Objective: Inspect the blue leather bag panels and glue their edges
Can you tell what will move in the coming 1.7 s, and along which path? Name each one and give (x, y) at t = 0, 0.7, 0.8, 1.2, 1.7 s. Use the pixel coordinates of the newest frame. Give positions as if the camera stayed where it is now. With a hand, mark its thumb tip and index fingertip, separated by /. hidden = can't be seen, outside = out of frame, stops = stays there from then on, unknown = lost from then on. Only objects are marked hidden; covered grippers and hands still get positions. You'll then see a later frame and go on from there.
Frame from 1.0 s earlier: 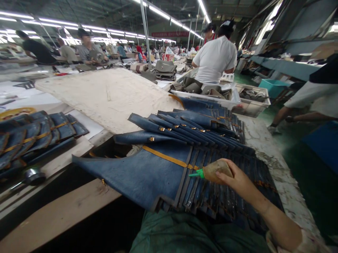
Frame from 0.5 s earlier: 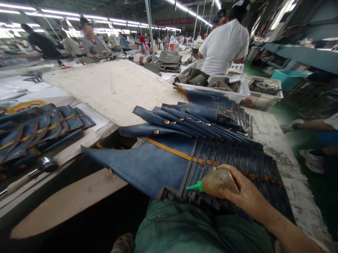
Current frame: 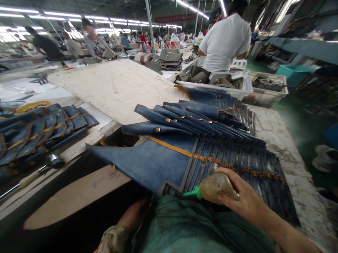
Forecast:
glue bottle with green nozzle: (215, 188) (226, 188) (224, 190) (217, 193) (218, 181)
left hand: (154, 212)/(156, 208) (150, 185)/(160, 181) (148, 183)/(158, 178) (141, 181)/(152, 175) (143, 183)/(155, 176)
right hand: (217, 194)/(217, 173) (229, 193)/(229, 173) (226, 195)/(226, 175) (219, 201)/(219, 180) (219, 189)/(220, 170)

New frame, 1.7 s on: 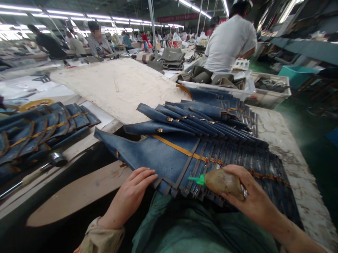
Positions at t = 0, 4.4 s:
glue bottle with green nozzle: (222, 183) (214, 155)
right hand: (222, 190)/(224, 172) (214, 155)/(216, 146)

